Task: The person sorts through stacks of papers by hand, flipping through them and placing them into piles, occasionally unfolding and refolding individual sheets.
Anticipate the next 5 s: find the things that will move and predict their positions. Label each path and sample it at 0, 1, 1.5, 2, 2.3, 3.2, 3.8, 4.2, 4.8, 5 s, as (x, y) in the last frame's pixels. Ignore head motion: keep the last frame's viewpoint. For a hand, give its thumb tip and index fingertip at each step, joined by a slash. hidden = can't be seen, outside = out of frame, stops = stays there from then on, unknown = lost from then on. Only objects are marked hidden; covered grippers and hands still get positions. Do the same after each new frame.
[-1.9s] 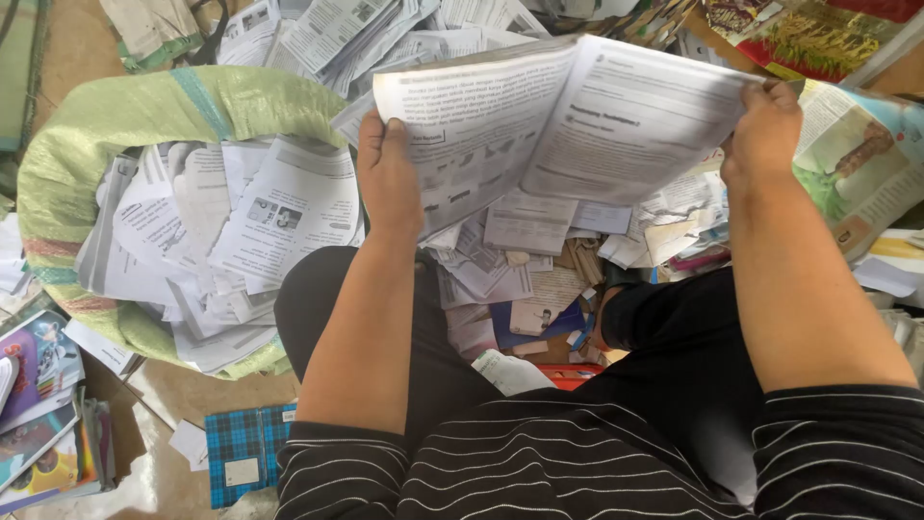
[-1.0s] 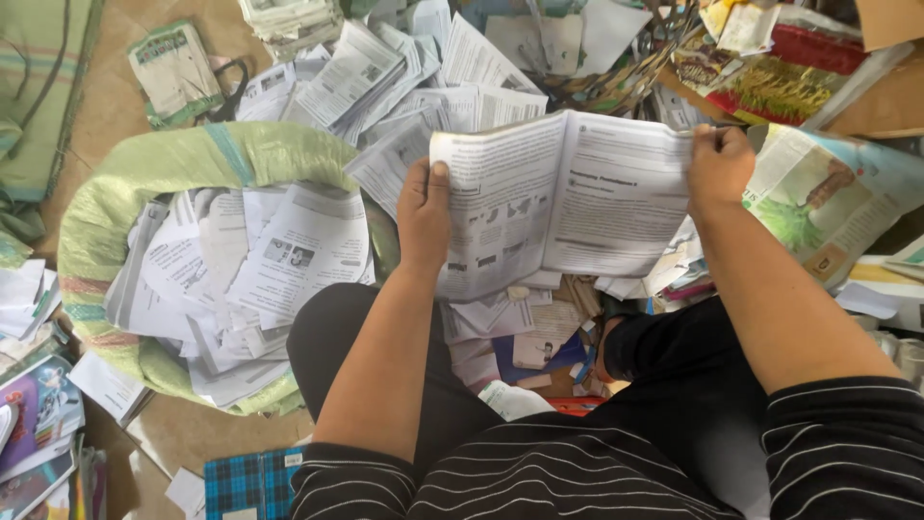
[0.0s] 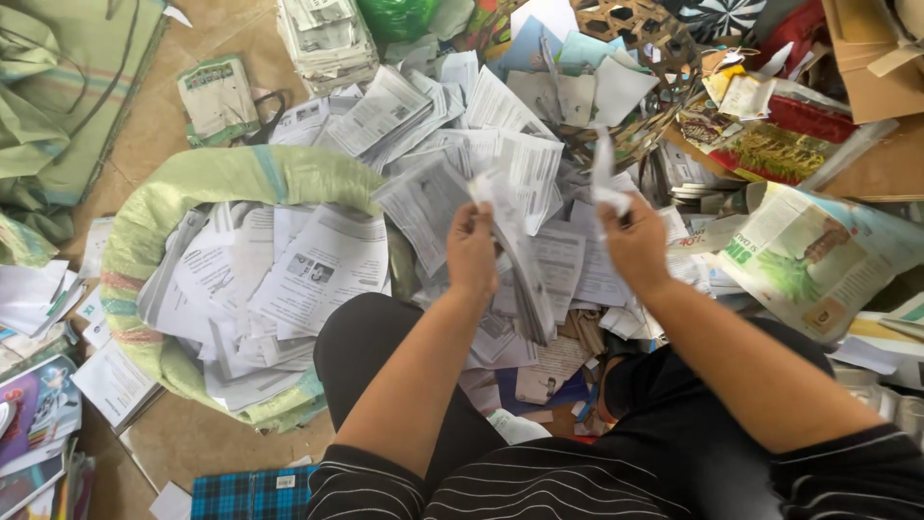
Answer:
printed workbook: (515, 257) (539, 260) (540, 261) (536, 259) (535, 261) (560, 220) (430, 211) (505, 245) (536, 265) (538, 263)
bunch of torn printed pages: (606, 181) (564, 199) (562, 200) (558, 210) (559, 206) (651, 144) (708, 201) (587, 176) (554, 196) (556, 196)
left hand: (482, 204)/(489, 207) (528, 217)/(535, 214) (530, 217)/(537, 218) (527, 218)/(531, 221) (527, 216)/(531, 222) (441, 190)/(442, 195) (361, 187)/(363, 189) (485, 204)/(486, 209) (522, 221)/(526, 220) (527, 224)/(529, 223)
right hand: (599, 206)/(599, 207) (545, 237)/(555, 226) (537, 241)/(548, 217) (540, 237)/(544, 217) (538, 244)/(542, 218) (686, 198)/(687, 192) (788, 217)/(790, 211) (596, 204)/(598, 198) (540, 241)/(542, 209) (541, 245)/(542, 216)

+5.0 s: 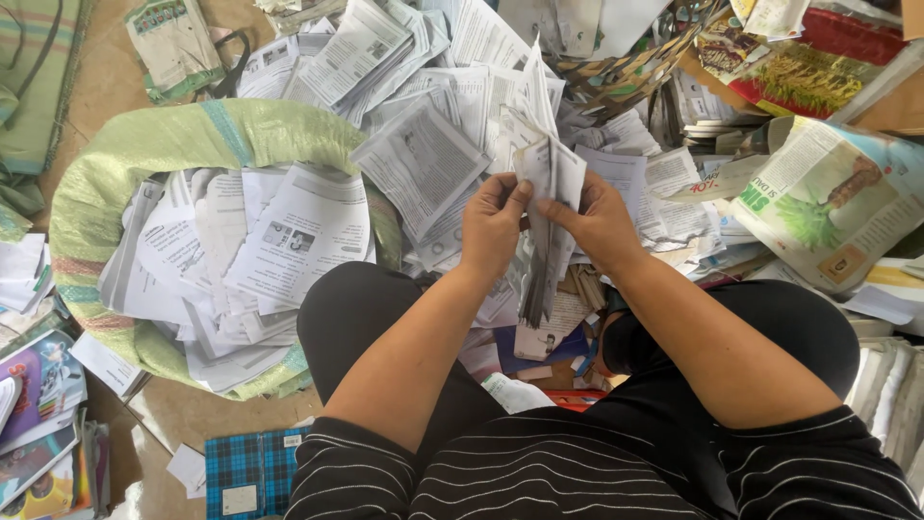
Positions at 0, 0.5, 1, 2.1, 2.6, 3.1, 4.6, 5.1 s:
printed workbook: (537, 228) (554, 172) (570, 183) (536, 219) (533, 221) (529, 222) (525, 203) (554, 187)
bunch of torn printed pages: (557, 152) (673, 69) (716, 70) (569, 138) (579, 144) (577, 145) (597, 134) (709, 99)
left hand: (525, 184)/(528, 183) (449, 158)/(454, 157) (447, 157)/(455, 154) (512, 172)/(517, 175) (526, 176)/(531, 174) (531, 177)/(536, 175) (494, 169)/(496, 173) (439, 160)/(401, 141)
right hand: (540, 210)/(542, 174) (703, 127)/(705, 127) (740, 124)/(737, 120) (570, 168)/(568, 146) (555, 190)/(556, 143) (551, 202)/(553, 153) (614, 147)/(624, 130) (755, 103)/(760, 113)

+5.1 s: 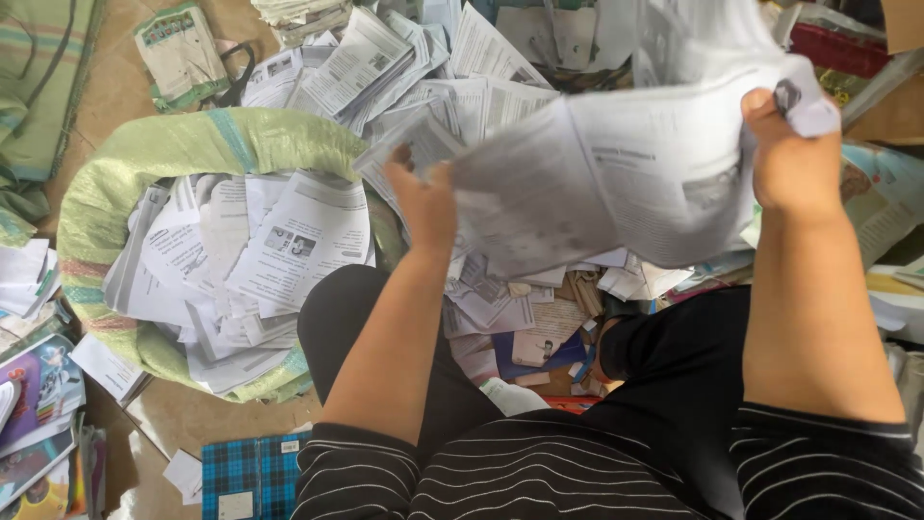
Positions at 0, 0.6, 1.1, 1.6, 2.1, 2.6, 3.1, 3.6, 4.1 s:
printed workbook: (556, 188) (579, 250) (542, 237) (522, 196) (527, 284) (532, 285) (534, 291) (531, 288) (532, 298)
bunch of torn printed pages: (707, 101) (641, 166) (653, 160) (733, 146) (700, 143) (589, 168) (592, 163) (588, 151) (582, 155)
left hand: (442, 162)/(404, 143) (556, 222)/(539, 202) (548, 185)/(529, 192) (436, 155)/(441, 170) (577, 210)/(558, 180) (593, 217)/(563, 205) (586, 213)/(565, 205) (581, 213)/(560, 212) (575, 212)/(570, 207)
right hand: (753, 104)/(758, 114) (712, 134)/(720, 127) (710, 100)/(713, 99) (838, 137)/(831, 138) (724, 111)/(738, 100) (587, 193)/(583, 163) (585, 194)/(577, 157) (582, 195)/(579, 165) (580, 203)/(579, 180)

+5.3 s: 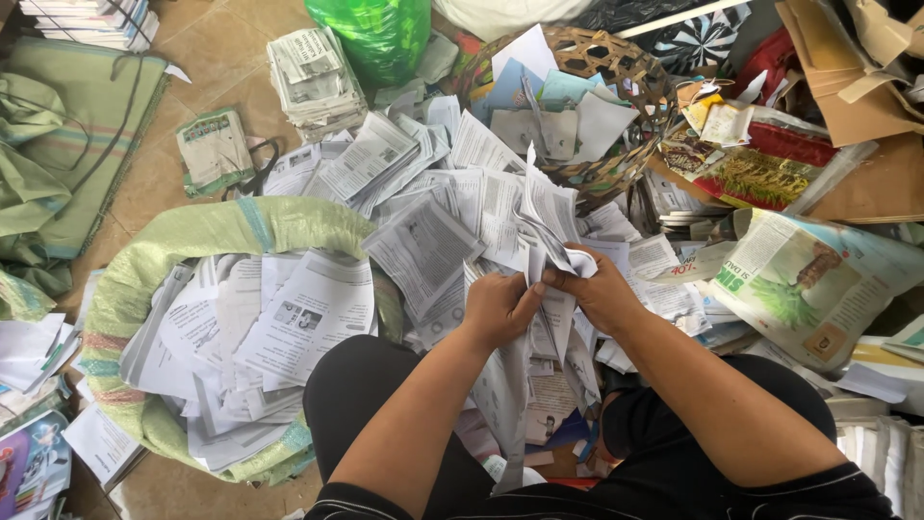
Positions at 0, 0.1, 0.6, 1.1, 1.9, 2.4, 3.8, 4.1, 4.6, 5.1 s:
printed workbook: (501, 368) (502, 370) (502, 371) (500, 373) (498, 381) (508, 376) (516, 370) (501, 380) (512, 363) (517, 355)
bunch of torn printed pages: (549, 238) (551, 240) (549, 244) (542, 253) (539, 263) (538, 267) (693, 245) (709, 259) (586, 109) (427, 66)
left hand: (544, 288)/(523, 302) (544, 287)/(525, 302) (548, 285)/(528, 299) (547, 286)/(529, 297) (543, 295)/(530, 300) (544, 293)/(532, 296) (495, 264)/(494, 280) (504, 267)/(500, 280) (509, 271)/(494, 256) (503, 264)/(498, 264)
right hand: (549, 275)/(547, 259) (550, 274)/(546, 258) (551, 276)/(545, 262) (549, 274)/(542, 265) (540, 287)/(536, 276) (544, 282)/(538, 275) (751, 216)/(767, 216) (781, 196)/(794, 191) (585, 81)/(582, 49) (442, 54)/(450, 16)

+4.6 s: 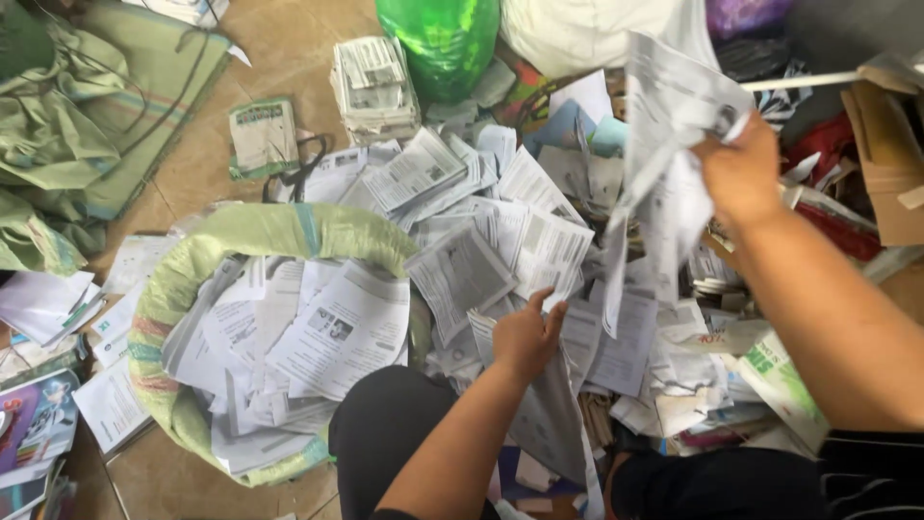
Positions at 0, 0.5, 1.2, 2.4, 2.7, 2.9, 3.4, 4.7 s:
printed workbook: (549, 397) (557, 390) (570, 394) (573, 335) (572, 331) (574, 331) (579, 326) (617, 320)
bunch of torn printed pages: (664, 159) (509, 89) (430, 187) stops
left hand: (562, 305)/(546, 286) (559, 297)/(549, 295) (563, 288)/(562, 296) (573, 307)/(571, 306) (578, 311)/(572, 301) (579, 313)/(574, 302) (563, 308)/(566, 304) (540, 296)/(540, 292)
right hand: (682, 136)/(687, 105) (538, 83)/(555, 49) (583, 382)/(577, 362) (566, 339)/(575, 309) (576, 340)/(578, 311) (580, 341)/(582, 312) (600, 334)/(591, 308) (663, 287)/(667, 283)

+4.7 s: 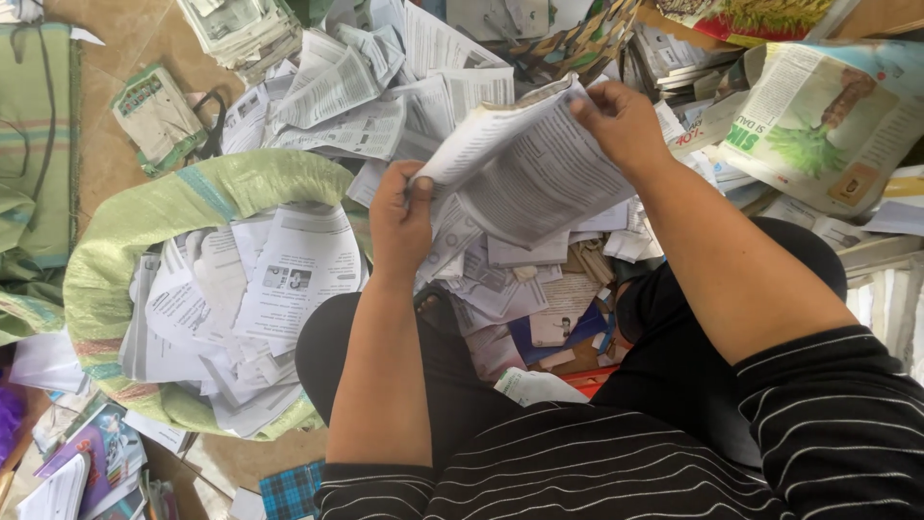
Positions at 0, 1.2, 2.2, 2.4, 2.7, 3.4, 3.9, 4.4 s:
printed workbook: (527, 166) (519, 222) (433, 201) (441, 196) (433, 214) (443, 218) (414, 239) (463, 277)
folded printed sheet: hidden hidden (448, 191) (448, 194) (474, 156) (613, 89) (651, 29) (515, 216)
left hand: (424, 176)/(424, 172) (457, 187)/(450, 187) (331, 170)/(335, 177) (328, 176)/(339, 184) (338, 164)/(349, 173) (334, 163)/(350, 193) (384, 181)/(379, 167) (525, 222)/(489, 155)
right hand: (573, 108)/(579, 102) (561, 144)/(561, 142) (465, 344)/(461, 246) (472, 285)/(468, 225) (535, 165)/(533, 158) (677, 58)/(668, 57) (726, 19)/(725, 22) (513, 196)/(505, 175)

